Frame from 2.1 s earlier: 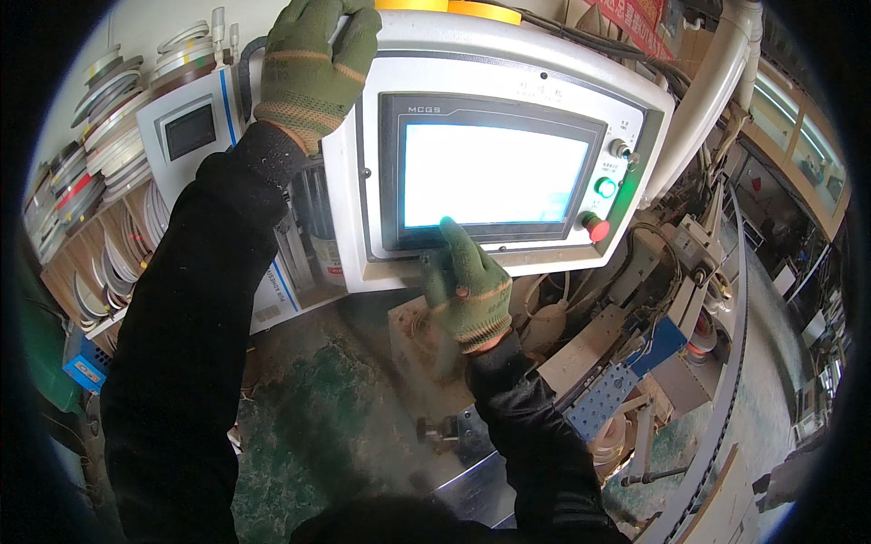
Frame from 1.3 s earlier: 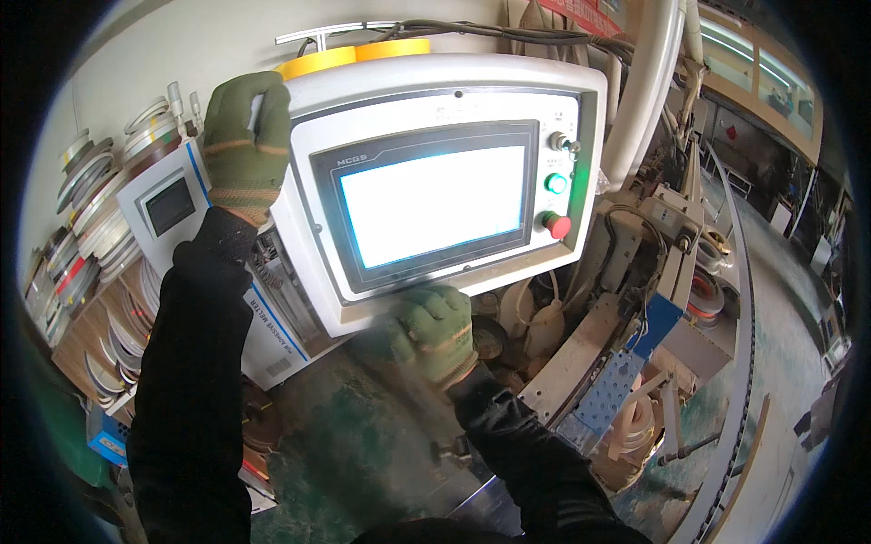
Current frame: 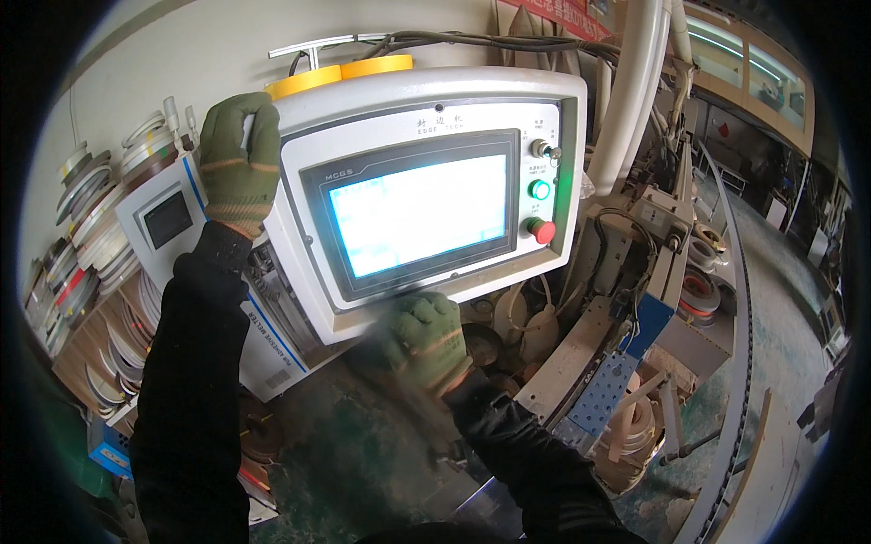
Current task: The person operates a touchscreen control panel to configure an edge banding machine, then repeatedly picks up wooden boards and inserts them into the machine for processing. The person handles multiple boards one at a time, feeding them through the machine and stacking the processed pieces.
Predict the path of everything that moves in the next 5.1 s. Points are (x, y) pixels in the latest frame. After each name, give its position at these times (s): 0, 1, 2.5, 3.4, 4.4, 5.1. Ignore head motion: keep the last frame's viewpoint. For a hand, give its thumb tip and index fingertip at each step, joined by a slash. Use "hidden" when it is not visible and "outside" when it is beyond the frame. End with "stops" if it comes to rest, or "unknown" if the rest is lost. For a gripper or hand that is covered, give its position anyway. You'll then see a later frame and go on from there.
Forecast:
right hand: (388, 340)/(386, 320) (429, 210)/(436, 170) (456, 263)/(477, 225) (453, 252)/(470, 212) (460, 264)/(473, 231) (459, 249)/(474, 214)

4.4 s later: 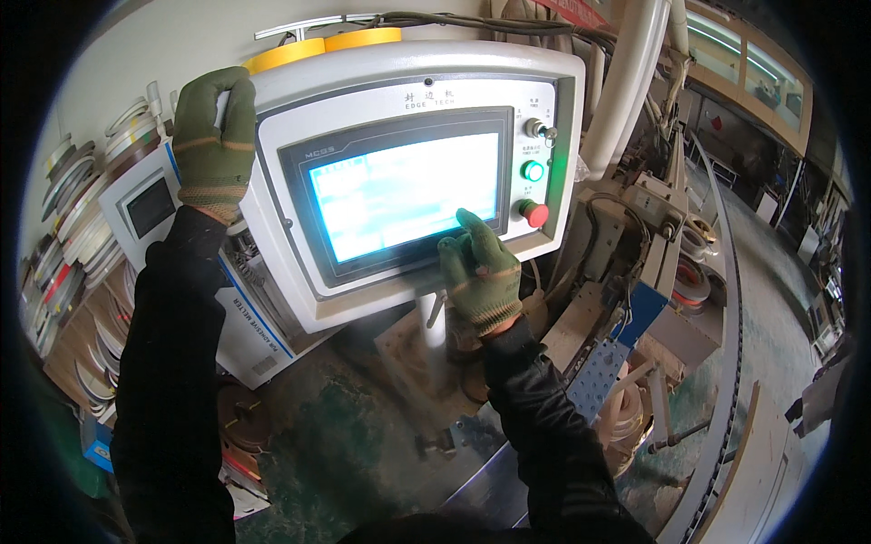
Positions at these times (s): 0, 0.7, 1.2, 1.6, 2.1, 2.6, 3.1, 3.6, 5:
left hand: (244, 92)/(238, 76) (244, 92)/(242, 77) (244, 95)/(244, 76) (250, 90)/(244, 75) (263, 88)/(255, 75) (268, 85)/(264, 73) (270, 83)/(271, 75) (270, 105)/(262, 74) outside
right hand: (448, 248)/(462, 213) (448, 232)/(464, 195) (443, 245)/(458, 206) (444, 311)/(448, 275) (442, 487)/(446, 466) (475, 504)/(484, 498) (480, 501)/(484, 497) (465, 492)/(475, 481) outside

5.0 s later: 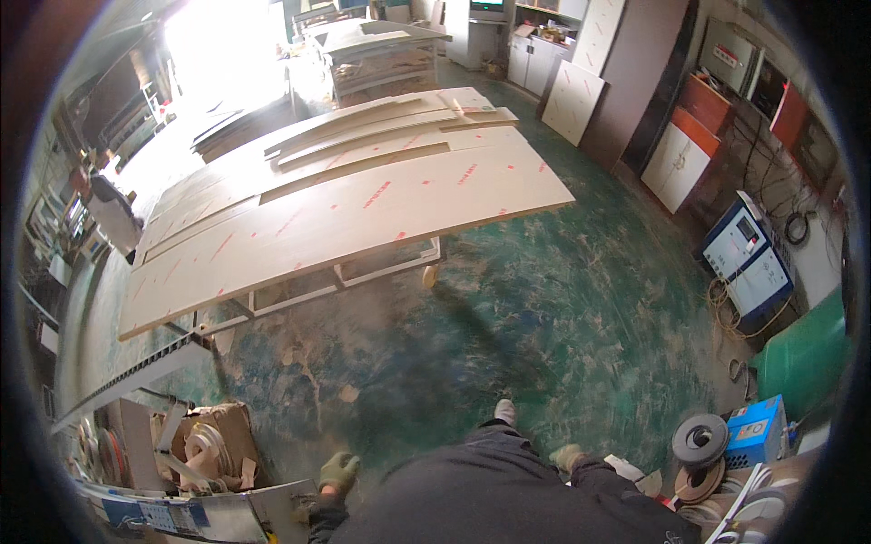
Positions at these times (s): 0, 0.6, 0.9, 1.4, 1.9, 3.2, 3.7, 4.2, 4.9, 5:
left hand: (355, 458)/(349, 456) (415, 478)/(402, 477) (410, 381)/(407, 384) (509, 289)/(506, 290) (578, 255)/(578, 257) (666, 216)/(664, 217) (665, 225)/(662, 225) (667, 211)/(665, 213) (700, 194)/(698, 195) (703, 194)/(700, 194)
right hand: (555, 462)/(555, 464) (608, 406)/(612, 404) (611, 386)/(611, 388) (615, 435)/(617, 434) (621, 396)/(618, 400) (697, 332)/(695, 335) (742, 276)/(739, 277) (747, 231)/(744, 233) (778, 203)/(779, 206) (786, 195)/(787, 197)

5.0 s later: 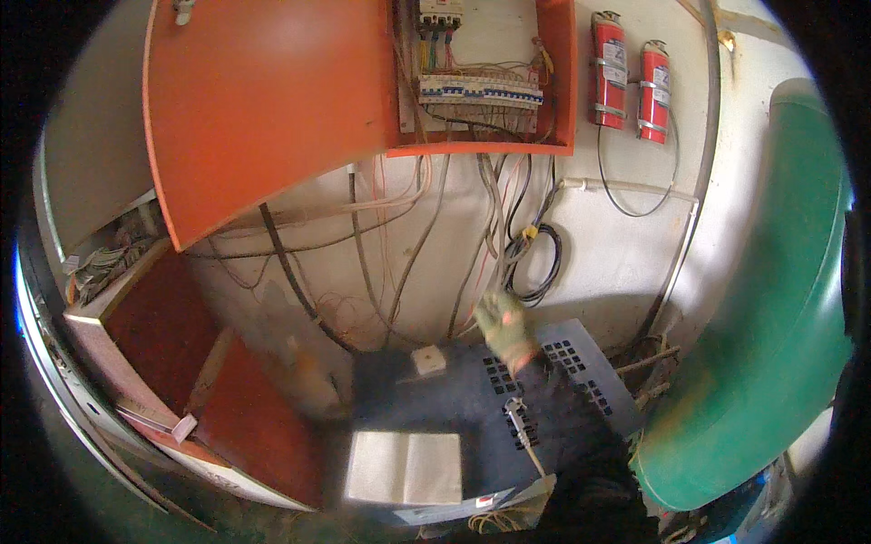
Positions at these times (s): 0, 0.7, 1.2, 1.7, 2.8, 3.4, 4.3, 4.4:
left hand: (304, 541)/(303, 540) outside outside outside outside unknown
right hand: (479, 309)/(486, 305) (474, 97)/(482, 78) unknown

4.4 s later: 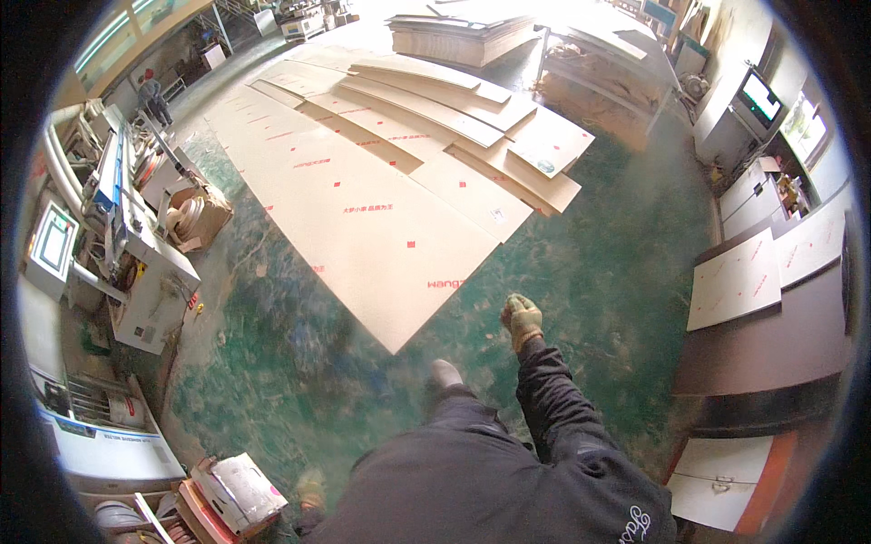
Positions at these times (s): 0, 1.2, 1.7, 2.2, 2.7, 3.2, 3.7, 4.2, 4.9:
small beige rectangular board with red mark and white label: (471, 194) (477, 170) (257, 284) (218, 305) (164, 252) (158, 222) (148, 204) (151, 205) (143, 217)
left hand: (312, 468)/(317, 467) (311, 417)/(313, 418) (161, 335)/(187, 312) (154, 326)/(164, 316) (121, 283)/(125, 273) (126, 260)/(123, 256) (129, 252)/(122, 249) (109, 268)/(108, 274) (117, 268)/(114, 277)
right hand: (510, 298)/(510, 295) (522, 223)/(528, 215) (377, 258)/(375, 247) (304, 252)/(300, 260) (218, 201)/(211, 214) (165, 220)/(166, 218) (151, 197)/(153, 199) (152, 197)/(154, 201) (143, 211)/(144, 214)

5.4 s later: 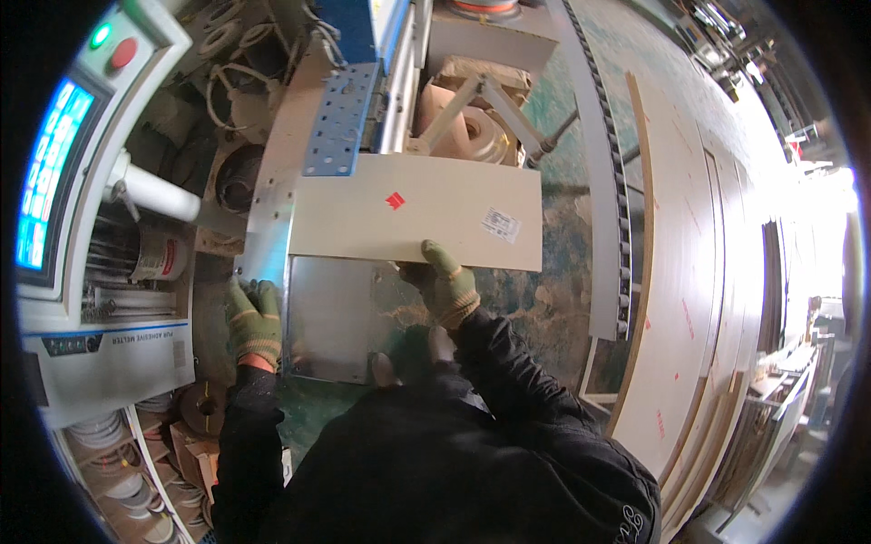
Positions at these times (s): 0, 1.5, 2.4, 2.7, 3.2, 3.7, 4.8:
small beige rectangular board with red mark and white label: (415, 212) (427, 212) (421, 166) (425, 139) (442, 85) (470, 38) hidden
left hand: (266, 286)/(237, 274) (257, 288)/(228, 269) (280, 295)/(247, 273) (278, 296)/(243, 274) (277, 297)/(247, 278) (258, 270)/(238, 250) (501, 396)/(501, 369)
right hand: (428, 244)/(419, 234) (423, 245)/(410, 237) (444, 197)/(436, 185) (447, 171)/(439, 159) (448, 101)/(434, 98) (453, 314)/(453, 307) (594, 476)/(597, 464)

